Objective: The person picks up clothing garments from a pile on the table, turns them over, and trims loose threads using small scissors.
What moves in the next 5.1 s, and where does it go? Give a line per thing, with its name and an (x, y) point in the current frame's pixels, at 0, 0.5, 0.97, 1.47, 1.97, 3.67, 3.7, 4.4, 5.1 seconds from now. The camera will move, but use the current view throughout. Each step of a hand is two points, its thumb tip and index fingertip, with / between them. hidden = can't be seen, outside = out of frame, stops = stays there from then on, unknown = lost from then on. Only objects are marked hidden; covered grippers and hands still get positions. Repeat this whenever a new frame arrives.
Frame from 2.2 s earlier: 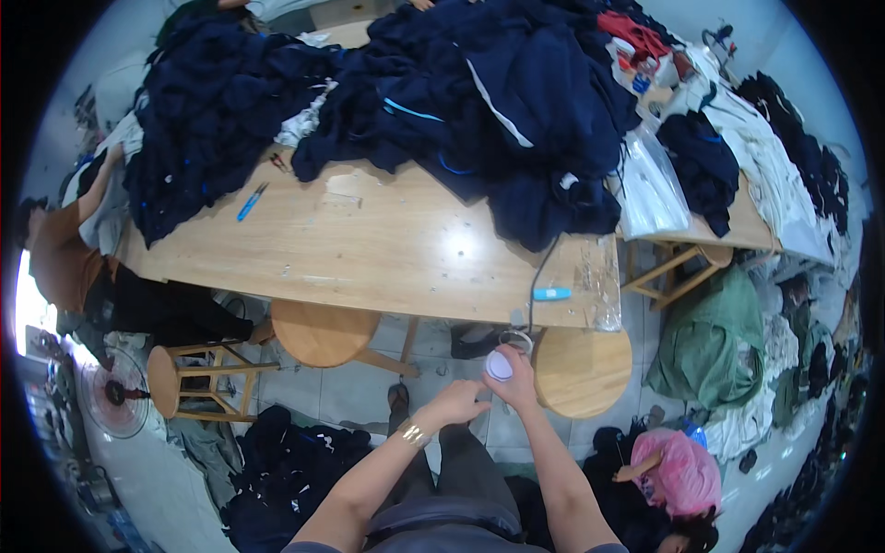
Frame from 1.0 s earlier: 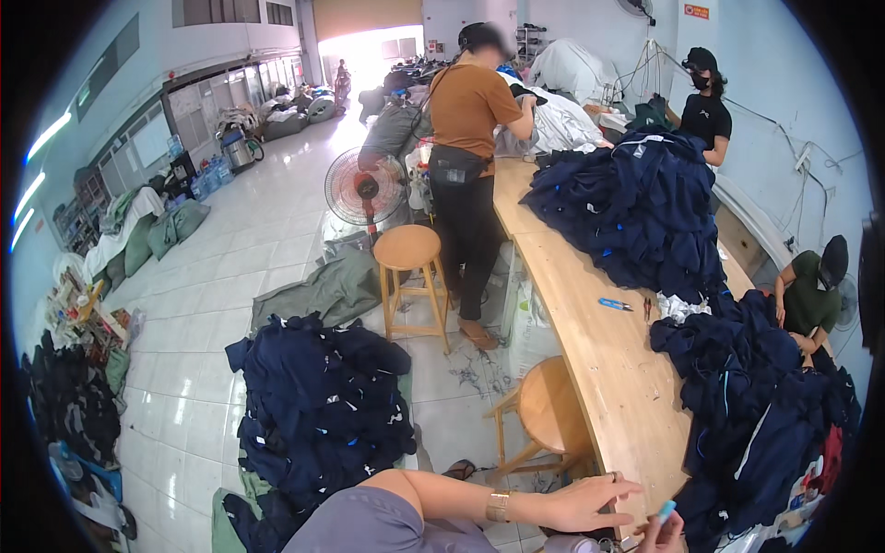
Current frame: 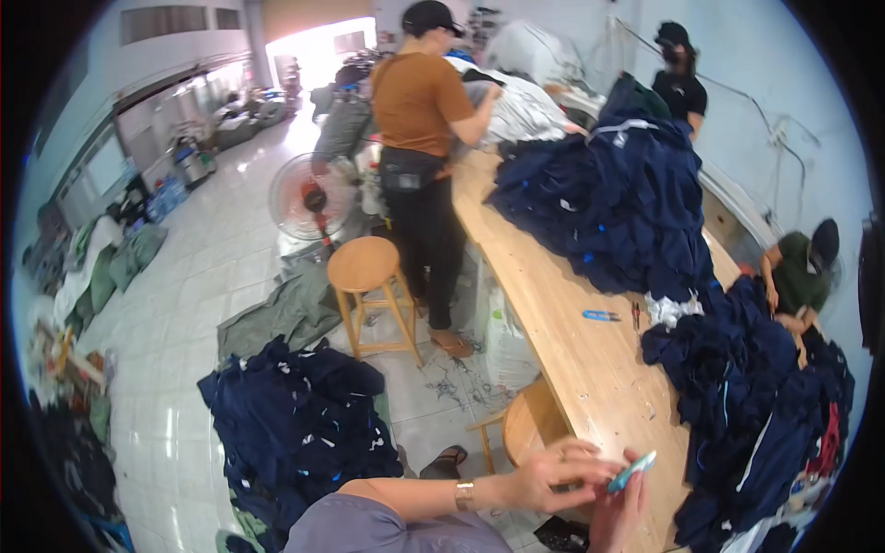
light blue small tube: (631, 473) (571, 357) (626, 520) hidden hidden (793, 434) (800, 426) (821, 300) (521, 175)
left hand: (590, 485)/(605, 468) (550, 349)/(553, 358) (526, 461)/(518, 464) (503, 442)/(478, 453) (497, 479)/(501, 466) (619, 424)/(615, 397) (618, 425)/(615, 397) (608, 437)/(606, 405) (627, 473)/(639, 430)
right hand: (634, 471)/(621, 455) (565, 321)/(567, 291) (650, 471)/(686, 461) outside outside/(544, 539) (791, 452)/(793, 423) (797, 446)/(800, 416) (811, 323)/(826, 288) (526, 200)/(524, 169)

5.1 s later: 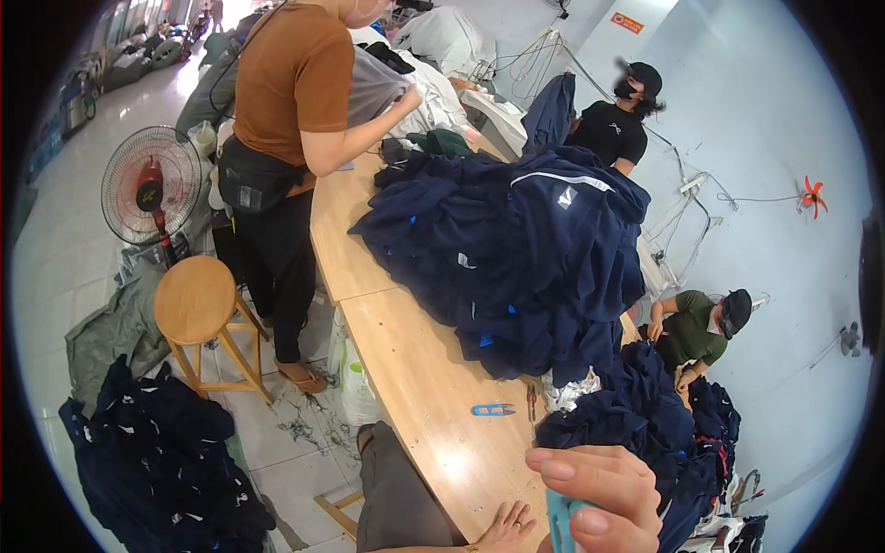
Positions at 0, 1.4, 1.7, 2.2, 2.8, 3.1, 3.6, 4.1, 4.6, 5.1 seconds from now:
light blue small tube: (561, 521) outside outside outside (392, 551) (474, 454) hidden hidden hidden hidden
left hand: outside/(535, 520) outside/(536, 519) outside/(518, 532) outside/(518, 542) (524, 543)/(522, 514) (517, 540)/(516, 513) outside/(530, 530) (458, 490)/(470, 459) (447, 494)/(460, 462) (457, 480)/(472, 450)
right hand: (536, 524)/(569, 500) outside (518, 550)/(524, 521) outside outside (491, 451)/(474, 431) (531, 545)/(529, 547) outside outside (469, 549)/(485, 545)

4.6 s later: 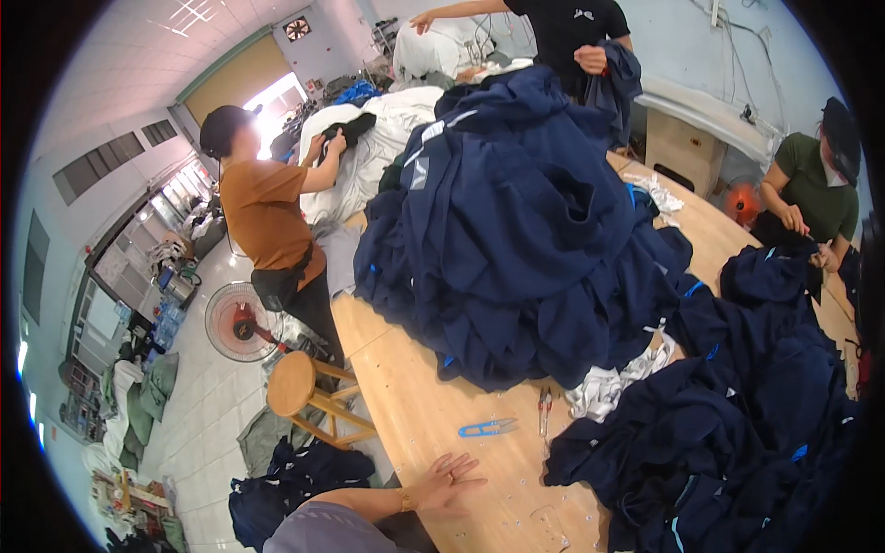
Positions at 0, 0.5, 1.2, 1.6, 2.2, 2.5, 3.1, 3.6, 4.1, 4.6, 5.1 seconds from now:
left hand: (467, 514)/(485, 482) (481, 500)/(495, 469) unknown
right hand: outside outside outside outside outside outside outside outside outside (168, 528)/outside outside

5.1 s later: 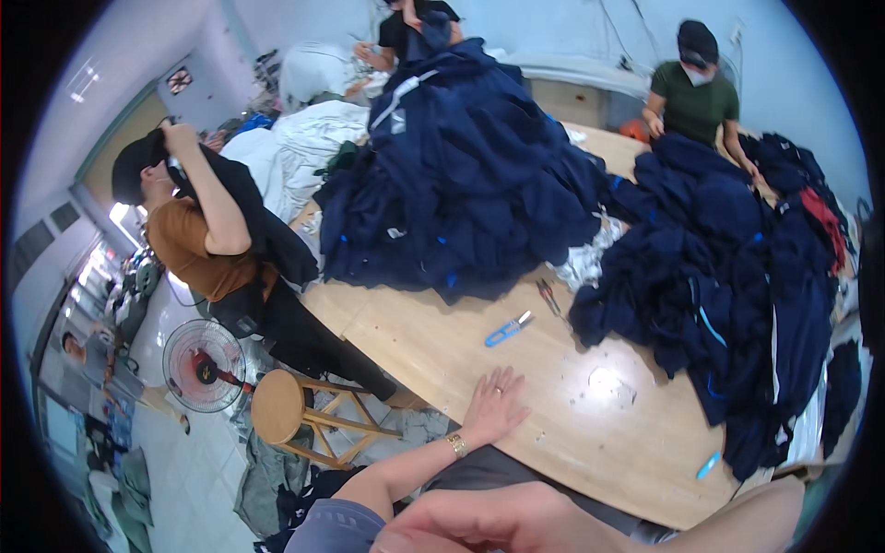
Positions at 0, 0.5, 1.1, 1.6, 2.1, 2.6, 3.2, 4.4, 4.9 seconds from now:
red-handled thread snips: (548, 296) (548, 296) (548, 296) (548, 296) (548, 296) (548, 296) (548, 296) (575, 379) (690, 466)
left hand: (526, 409)/(518, 375) (532, 388)/(530, 369) outside outside outside unknown
right hand: (396, 545)/outside outside unknown

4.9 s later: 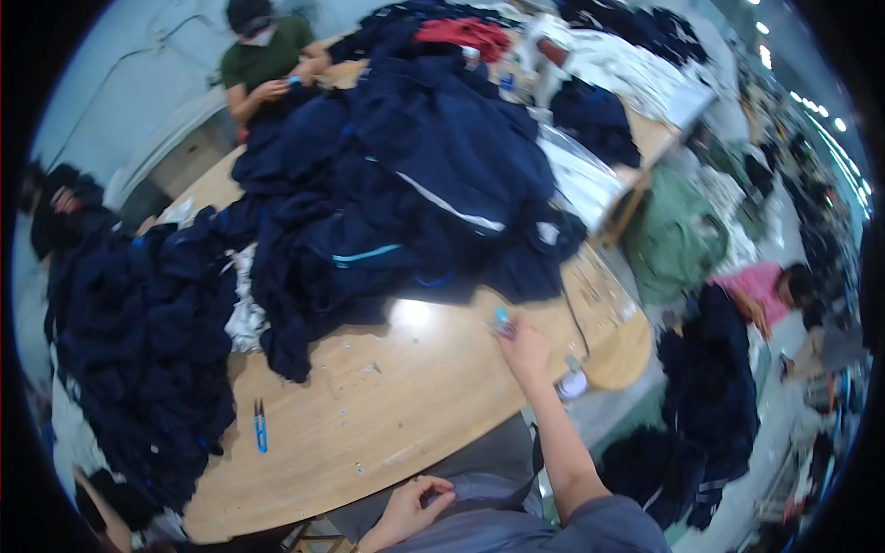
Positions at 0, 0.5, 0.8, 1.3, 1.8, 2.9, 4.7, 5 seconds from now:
red-handled thread snips: (506, 332) (593, 296) hidden hidden hidden hidden (389, 473) (391, 441)
navy garment with white stripe: (456, 166) (456, 166) (456, 166) (452, 164) (320, 410) (391, 420) (380, 412) (378, 415)
left hand: (451, 496)/(449, 487) (440, 477)/(434, 472) (427, 486)/(424, 483) (361, 474)/(358, 468) (307, 444)/(321, 423) (330, 470)/(323, 460) (356, 425)/(349, 411) (356, 426)/(356, 416)
right hand: (501, 332)/(519, 321) (594, 278)/(604, 274) (581, 237)/(587, 229) (403, 163)/(408, 157) (360, 471)/(349, 469) (410, 410)/(403, 385) (394, 449)/(382, 448) (397, 447)/(404, 433)

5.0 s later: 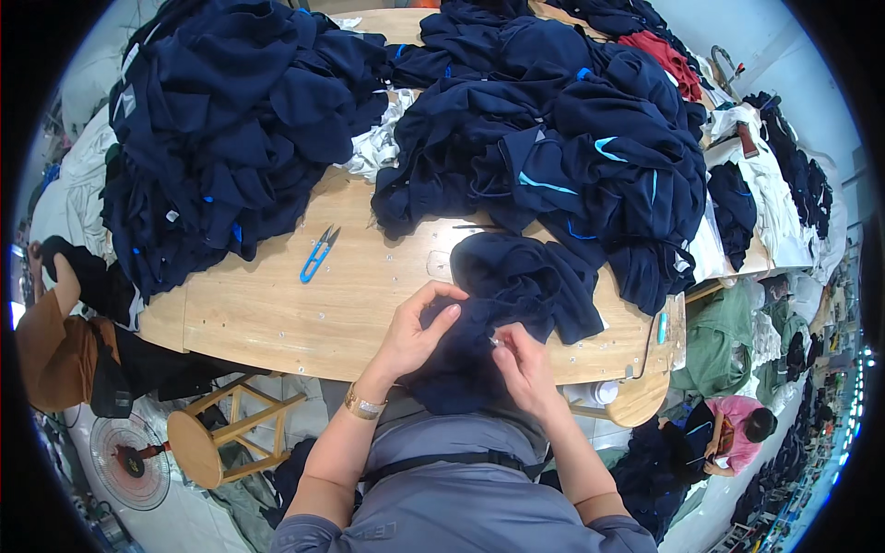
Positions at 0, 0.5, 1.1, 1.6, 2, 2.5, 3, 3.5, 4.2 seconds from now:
red-handled thread snips: (496, 343) (485, 341) (489, 340) (531, 296) (557, 272) (508, 299) (583, 289) (608, 305) (595, 338)
navy garment with white stripe: (494, 311) (493, 312) (493, 311) (483, 327) (494, 318) (495, 329) (497, 304) (514, 298) (482, 290)
left hand: (458, 310)/(462, 301) (461, 317)/(465, 310) (463, 322)/(466, 312) (427, 312)/(416, 291) (492, 305)/(486, 306) (484, 284)/(479, 284) (518, 291)/(511, 281) (491, 267)/(484, 264) (439, 257)/(419, 259)
right hand: (487, 352)/(496, 343) (475, 354)/(498, 344) (479, 351)/(498, 342) (511, 303)/(513, 307) (529, 281)/(518, 289) (501, 300)/(513, 297) (573, 288)/(579, 293) (598, 303)/(606, 317) (685, 258)/(686, 257)

